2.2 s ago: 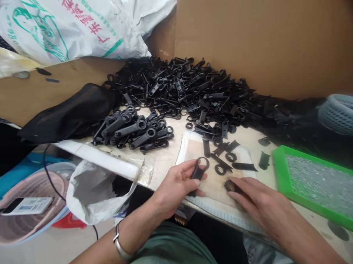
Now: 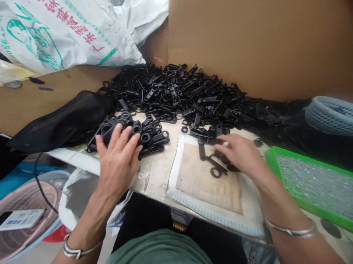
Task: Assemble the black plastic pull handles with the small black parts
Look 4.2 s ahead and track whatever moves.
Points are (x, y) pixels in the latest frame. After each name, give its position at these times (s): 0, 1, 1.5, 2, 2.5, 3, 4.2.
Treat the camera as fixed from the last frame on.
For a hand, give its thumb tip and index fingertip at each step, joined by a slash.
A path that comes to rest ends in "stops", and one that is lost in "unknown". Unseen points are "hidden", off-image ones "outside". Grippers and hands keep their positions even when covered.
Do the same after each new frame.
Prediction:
black plastic pull handle: hidden hidden (204, 115) (196, 172) (199, 178) (201, 178) hidden
small black ring: hidden (238, 188) (245, 185) (218, 194) (210, 167) (208, 171) hidden
left hand: (138, 146)/(141, 135) (202, 121)/(198, 116) (200, 127)/(200, 123) (203, 182)/(202, 163) (209, 192)/(216, 161) (206, 184)/(216, 167) (149, 159)/(154, 151)
right hand: (216, 144)/(215, 142) (242, 190)/(229, 179) (248, 189)/(237, 176) (218, 196)/(213, 187) (212, 171)/(212, 160) (214, 179)/(209, 167) (177, 129)/(175, 129)

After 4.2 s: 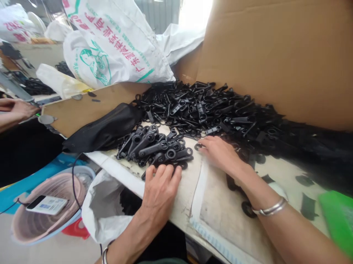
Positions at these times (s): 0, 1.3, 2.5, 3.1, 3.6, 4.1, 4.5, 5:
black plastic pull handle: hidden (166, 171) (167, 178) stops
black plastic pull handle: hidden hidden (201, 181) (220, 214) (226, 219) (226, 221) (230, 239) (215, 222)
small black ring: (249, 210) (249, 210) (249, 209) (255, 222) (242, 216) (237, 215) (238, 235) (224, 217)
left hand: (174, 176)/(179, 168) (175, 175)/(175, 165) (194, 190)/(207, 178) (232, 220)/(232, 202) (243, 236)/(248, 213) (241, 233)/(251, 214) (240, 240)/(246, 230) (221, 232)/(227, 202)
right hand: (202, 147)/(199, 146) (237, 166)/(235, 173) (250, 213)/(248, 203) (265, 224)/(255, 214) (249, 225)/(244, 210) (241, 235)/(235, 213) (238, 240)/(234, 256) (231, 224)/(226, 209)

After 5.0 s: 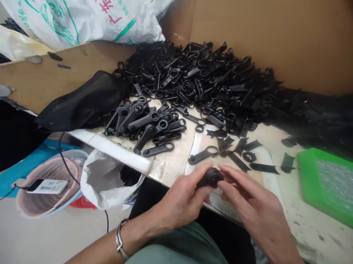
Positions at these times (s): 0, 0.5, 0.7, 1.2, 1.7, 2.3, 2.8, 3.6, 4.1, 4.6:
black plastic pull handle: (205, 181) (208, 178) (209, 179) (210, 185) (210, 185) (181, 165) (161, 152) stops
small black ring: (214, 176) (218, 174) (217, 174) (217, 179) (216, 182) (187, 163) (169, 150) stops
black plastic pull handle: (203, 155) (203, 155) (203, 155) (203, 155) (203, 155) (203, 155) (207, 152) (204, 164) (208, 179) (208, 175)
small black ring: (249, 157) (249, 157) (249, 157) (249, 157) (249, 157) (249, 157) (248, 166) (244, 183) (221, 161) (216, 169)
left hand: (211, 188)/(217, 163) (213, 184)/(218, 166) (216, 187)/(223, 168) (220, 194)/(224, 180) (209, 194)/(222, 176) (171, 145)/(179, 136) (200, 156)/(208, 149) (216, 171)/(212, 148) (220, 168)/(234, 156) (221, 181)/(228, 163)
right hand: (220, 181)/(216, 170) (222, 184)/(222, 176) (222, 183)/(223, 173) (224, 189)/(219, 174) (213, 184)/(208, 197) (267, 157)/(262, 156) (250, 170)/(246, 165) (244, 188)/(238, 174) (223, 167)/(224, 157) (221, 181)/(219, 167)

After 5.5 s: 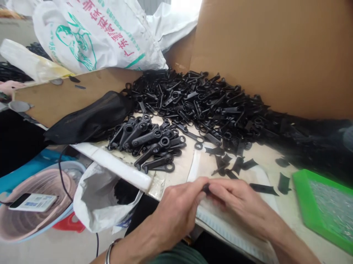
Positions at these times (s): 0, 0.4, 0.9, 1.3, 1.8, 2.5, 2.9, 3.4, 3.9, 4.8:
black plastic pull handle: (202, 192) (187, 187) (173, 181) (173, 181) (173, 181) (173, 181) (173, 181) (173, 181) (173, 181) hidden
small black ring: (208, 188) (196, 184) (183, 179) (183, 179) (183, 179) (183, 179) (183, 179) (183, 179) (183, 179) hidden
black plastic pull handle: hidden hidden hidden hidden (209, 106) (230, 205) (227, 206) (228, 214) hidden hidden
small black ring: (199, 146) (199, 145) (247, 212) (258, 215) (255, 212) (249, 207) (234, 200) (236, 213) hidden hidden
black plastic pull handle: hidden hidden hidden hidden hidden (190, 134) (190, 134) (190, 134) (190, 134) (202, 156)
left hand: (199, 192)/(211, 178) (180, 171)/(185, 165) (201, 138)/(200, 145) (205, 138)/(201, 134) (209, 113)/(212, 107) (248, 230)/(246, 206) (241, 225)/(248, 208) (243, 231)/(249, 214) (206, 215)/(213, 203) (208, 168)/(206, 158)
right hand: (209, 178)/(212, 195) (202, 147)/(200, 150) (253, 208)/(252, 223) (259, 212)/(247, 199) (260, 225)/(243, 207) (255, 217)/(248, 199) (244, 214)/(237, 196) (247, 229)/(234, 205) (217, 204)/(206, 196) (218, 172)/(209, 168)

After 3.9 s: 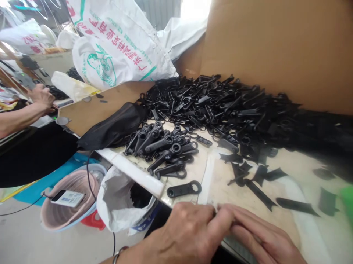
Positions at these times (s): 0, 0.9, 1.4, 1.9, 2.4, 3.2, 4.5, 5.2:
black plastic pull handle: (201, 139) (216, 164) (226, 195) (226, 199) (229, 198) (233, 224) hidden hidden
small black ring: (324, 174) (324, 174) (323, 169) (253, 222) (250, 198) (246, 224) hidden hidden
black plastic pull handle: hidden hidden hidden hidden hidden hidden (242, 151) (228, 187)
left hand: (221, 229)/(229, 217) (222, 177)/(219, 166) (251, 204)/(234, 191) (244, 205)/(235, 181) (247, 213)/(246, 186) (243, 231)/(258, 229) (202, 173)/(206, 167) (234, 193)/(235, 180)
right hand: (234, 218)/(222, 207) (233, 182)/(223, 178) (310, 167)/(312, 162) (260, 221)/(247, 216) (255, 207)/(251, 194) (253, 234)/(243, 218) (256, 158)/(252, 161) (270, 151)/(269, 147)

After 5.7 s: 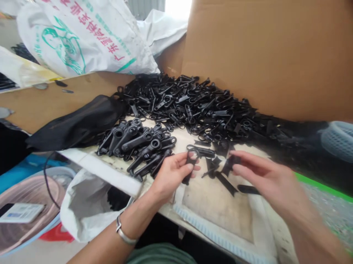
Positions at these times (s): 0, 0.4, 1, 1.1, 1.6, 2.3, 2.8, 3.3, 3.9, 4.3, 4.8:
black plastic pull handle: (189, 169) (196, 180) (199, 198) (203, 205) (178, 179) (173, 181) (170, 182) (170, 182) (170, 182) (170, 182) hidden
small black ring: (234, 161) (204, 167) (208, 195) (211, 202) hidden hidden hidden hidden hidden hidden hidden
black plastic pull handle: (201, 151) (201, 151) (201, 151) (201, 151) (199, 151) (207, 175) (197, 183) (209, 192) (201, 194) (181, 197) (181, 176)
small black ring: hidden hidden hidden hidden hidden hidden hidden hidden (181, 139) (181, 139) (181, 130)
left hand: (199, 165)/(198, 157) (206, 188)/(214, 163) (210, 203)/(221, 195) (213, 208)/(224, 210) (181, 178)/(185, 176) (208, 173)/(210, 171) (203, 177)/(205, 172) (223, 193)/(220, 175) (211, 199)/(214, 179) (190, 200)/(193, 184) (191, 177)/(191, 166)
right hand: (232, 164)/(230, 153) (209, 173)/(205, 163) (215, 199)/(205, 188) (211, 204)/(206, 209) (207, 155)/(204, 156) (209, 191)/(205, 199) (226, 148)/(218, 144) (237, 181)/(237, 180) (219, 177)/(215, 171) (184, 136)/(178, 134) (185, 135)/(184, 130)

